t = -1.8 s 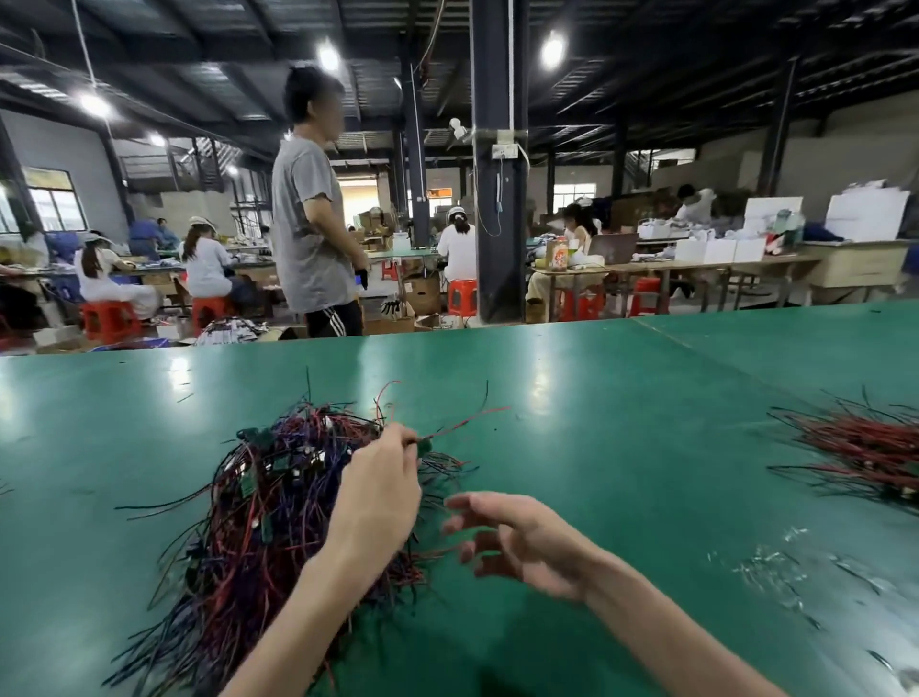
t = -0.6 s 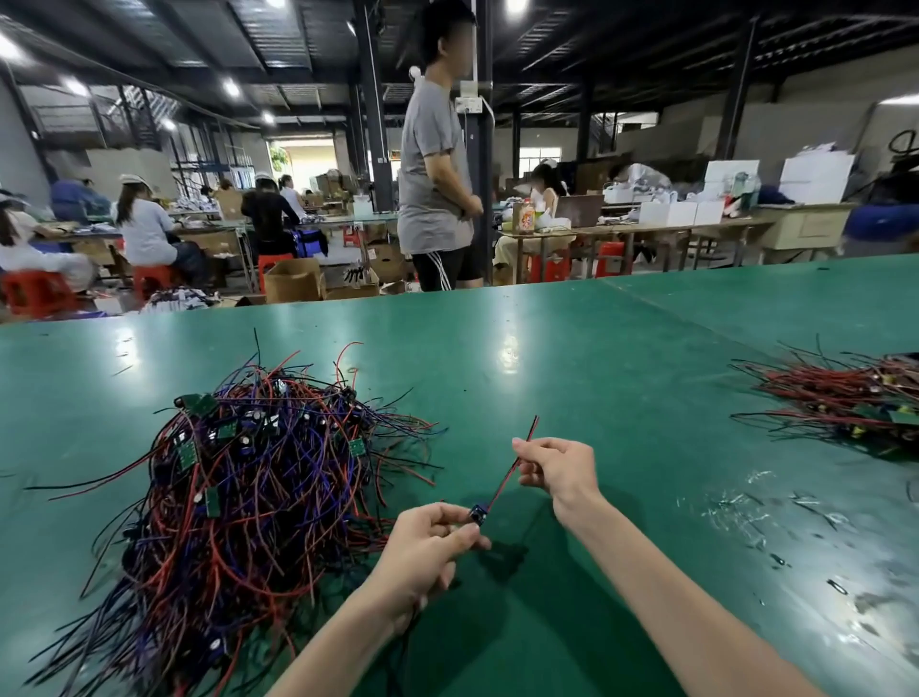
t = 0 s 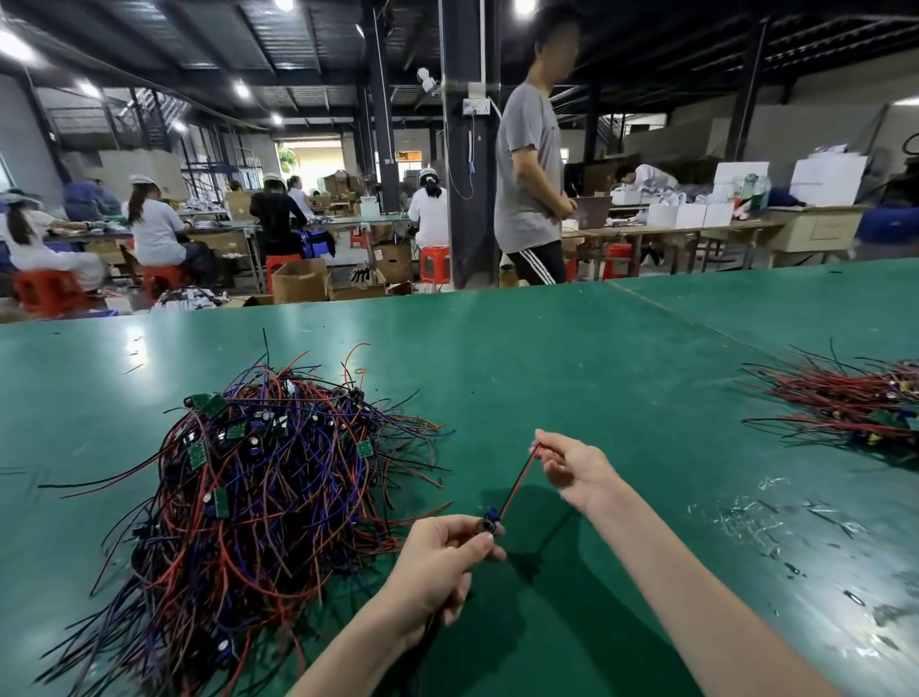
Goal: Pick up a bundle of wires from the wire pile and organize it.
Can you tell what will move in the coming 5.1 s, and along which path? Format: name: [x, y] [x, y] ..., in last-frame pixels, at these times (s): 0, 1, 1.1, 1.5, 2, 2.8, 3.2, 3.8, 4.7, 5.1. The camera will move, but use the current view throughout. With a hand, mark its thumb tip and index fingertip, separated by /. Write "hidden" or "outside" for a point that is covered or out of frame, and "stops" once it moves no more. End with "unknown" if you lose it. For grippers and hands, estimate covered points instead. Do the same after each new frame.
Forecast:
small circuit board with wires: [491, 519] [465, 500] [469, 503] [516, 468] [525, 464] [520, 461] [529, 459] [520, 478] [498, 498] [494, 501]
left hand: [485, 538]/[498, 537] [466, 510]/[476, 511] [468, 511]/[479, 517] [498, 539]/[507, 557] [506, 540]/[515, 568] [537, 566]/[531, 618] [534, 595]/[522, 635] [478, 510]/[495, 616] [493, 483]/[495, 481] [493, 465]/[490, 477]
right hand: [533, 436]/[537, 445] [453, 479]/[455, 507] [450, 481]/[456, 505] [504, 449]/[516, 468] [517, 448]/[525, 463] [510, 444]/[515, 462] [516, 443]/[517, 466] [501, 461]/[510, 484] [480, 477]/[497, 506] [476, 491]/[488, 506]

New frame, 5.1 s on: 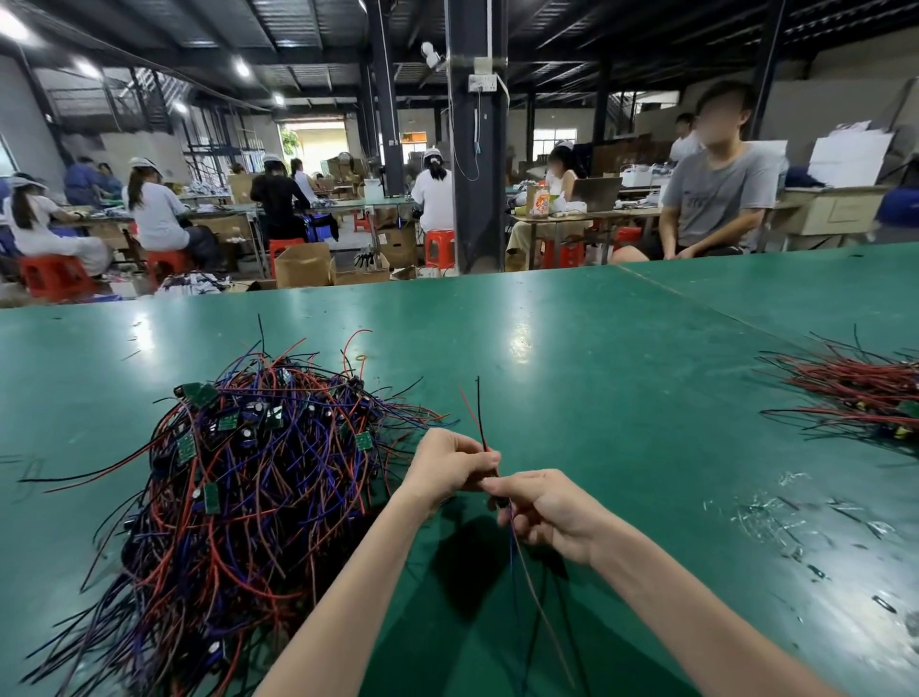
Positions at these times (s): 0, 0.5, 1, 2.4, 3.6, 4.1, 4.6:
small circuit board with wires: [500, 497] [493, 499] [492, 497] [479, 512] [474, 469] [482, 463] [464, 443]
left hand: [498, 458]/[495, 471] [454, 405]/[452, 423] [459, 413]/[456, 410] [434, 378]/[439, 399] [468, 420]/[466, 428] [492, 433]/[492, 448] [473, 415]/[474, 425]
right hand: [481, 487]/[493, 503] [469, 485]/[481, 510] [480, 485]/[475, 518] [461, 491]/[458, 521] [475, 491]/[471, 503] [478, 490]/[481, 492] [478, 488]/[494, 513]

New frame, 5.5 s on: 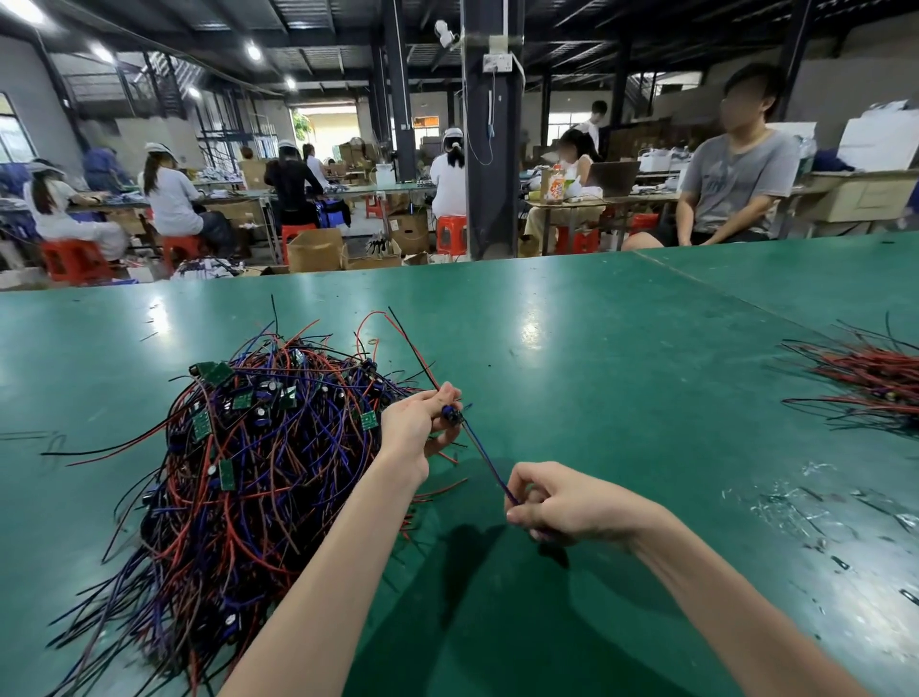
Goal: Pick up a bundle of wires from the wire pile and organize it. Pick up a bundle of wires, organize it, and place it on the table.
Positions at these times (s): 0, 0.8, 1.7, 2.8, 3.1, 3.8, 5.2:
small circuit board with wires: [451, 414] [452, 420] [508, 453] [541, 465] [554, 464] [590, 434] [598, 425]
small circuit board with wires: [213, 372] [213, 372] [213, 372] [213, 372] [213, 372] hidden [498, 465]
left hand: [454, 385]/[457, 394] [454, 392]/[458, 401] [510, 427]/[509, 441] [540, 461]/[531, 461] [546, 456]/[545, 449] [281, 300]/[308, 276] [494, 442]/[521, 475]
right hand: [505, 513]/[511, 510] [519, 524]/[505, 539] [560, 521]/[577, 528] [575, 540]/[584, 534] [601, 535]/[592, 541] [553, 451]/[568, 425] [522, 485]/[481, 451]

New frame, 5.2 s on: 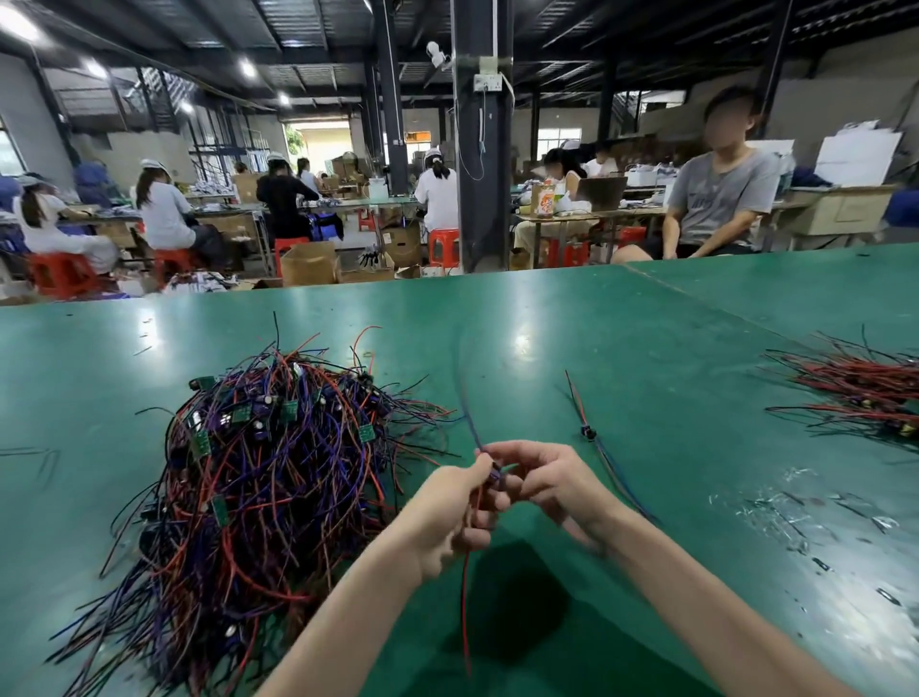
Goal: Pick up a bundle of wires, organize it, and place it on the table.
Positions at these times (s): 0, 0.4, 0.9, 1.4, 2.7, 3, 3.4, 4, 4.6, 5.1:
small circuit board with wires: [494, 474] [492, 495] [495, 494] [495, 494] [501, 499] [465, 466] [470, 464] [449, 445] [420, 428] [430, 437]
left hand: [490, 452]/[515, 483] [488, 470]/[493, 497] [484, 476]/[510, 503] [485, 481]/[505, 509] [492, 483]/[511, 518] [459, 452]/[493, 456] [468, 454]/[505, 459] [449, 446]/[456, 446] [419, 421]/[428, 423] [429, 432]/[440, 435]
right hand: [517, 494]/[477, 461] [483, 483]/[481, 488] [493, 446]/[497, 459] [537, 413]/[536, 431] [567, 411]/[567, 422] [480, 455]/[486, 491] [460, 487]/[450, 496] [454, 521]/[462, 538] [477, 559]/[475, 563] [480, 598]/[470, 600]

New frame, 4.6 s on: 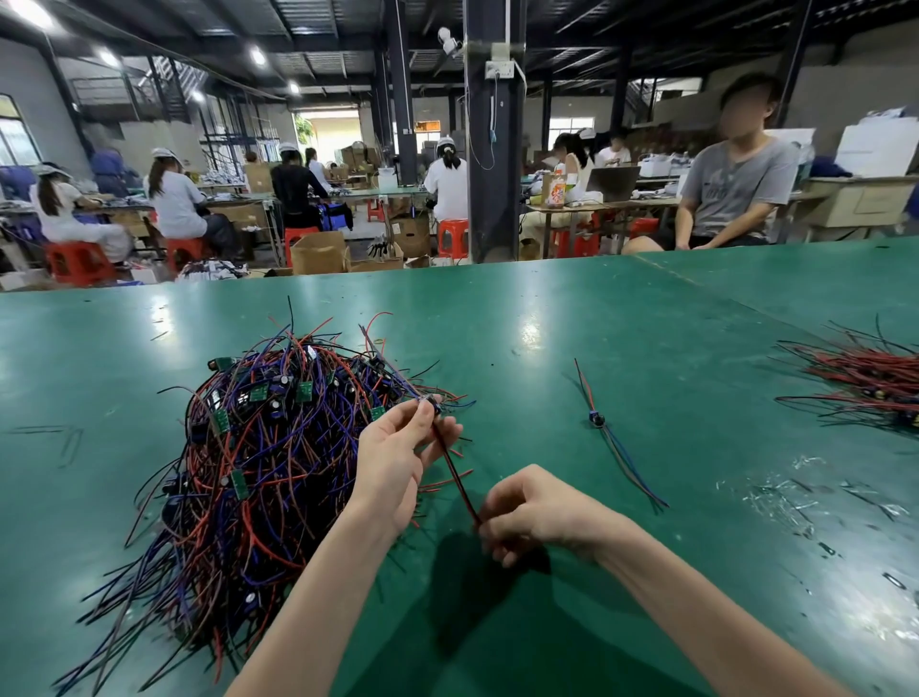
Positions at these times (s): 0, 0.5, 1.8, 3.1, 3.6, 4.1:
small circuit board with wires: [431, 410] [441, 418] [589, 381] [621, 419] [616, 418] [612, 415]
left hand: [430, 403]/[439, 404] [440, 414]/[450, 417] [489, 445]/[495, 435] [494, 465]/[505, 453] stops
right hand: [485, 536]/[483, 540] [488, 572]/[479, 574] [582, 402]/[585, 402] [616, 409]/[625, 415] [647, 409]/[636, 403] [616, 419]/[604, 411]

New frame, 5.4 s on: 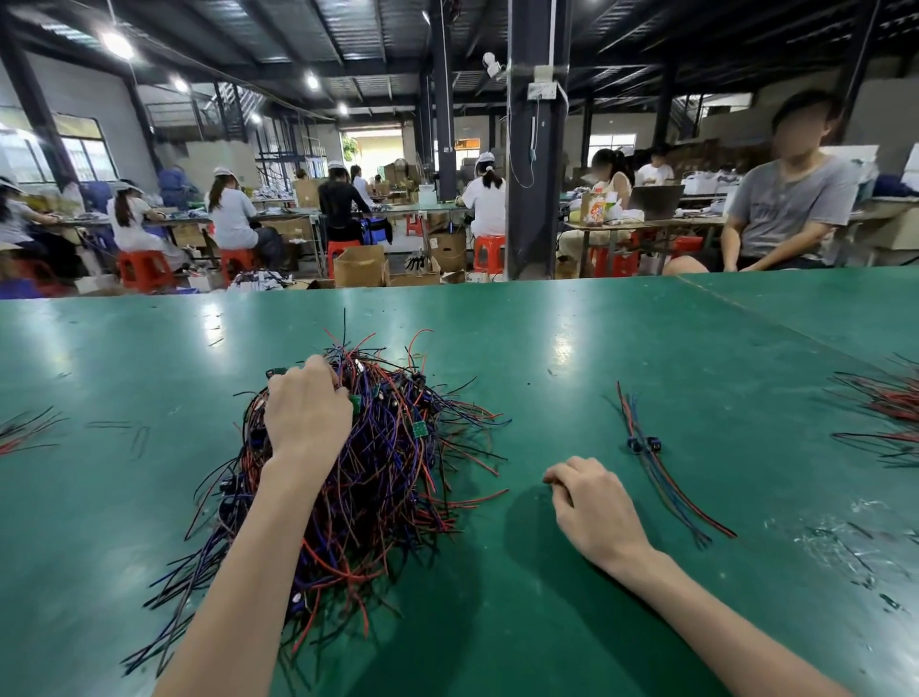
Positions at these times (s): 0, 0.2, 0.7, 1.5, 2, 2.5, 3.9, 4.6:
small circuit board with wires: hidden [330, 372] [478, 395] [532, 480] [537, 483] [548, 481] [543, 496] [548, 511]
left hand: [339, 384]/[327, 380] [335, 362]/[320, 364] [479, 370]/[485, 369] [534, 486]/[538, 491] [529, 472]/[529, 496] [536, 487]/[546, 494] [552, 496]/[553, 504] [551, 514]/[557, 517]
right hand: [556, 478]/[542, 474] [560, 479]/[544, 475] [559, 470]/[538, 470] [530, 469]/[537, 474] [532, 469]/[527, 470] [537, 457]/[543, 466] [606, 422]/[615, 428] [612, 425]/[613, 436]

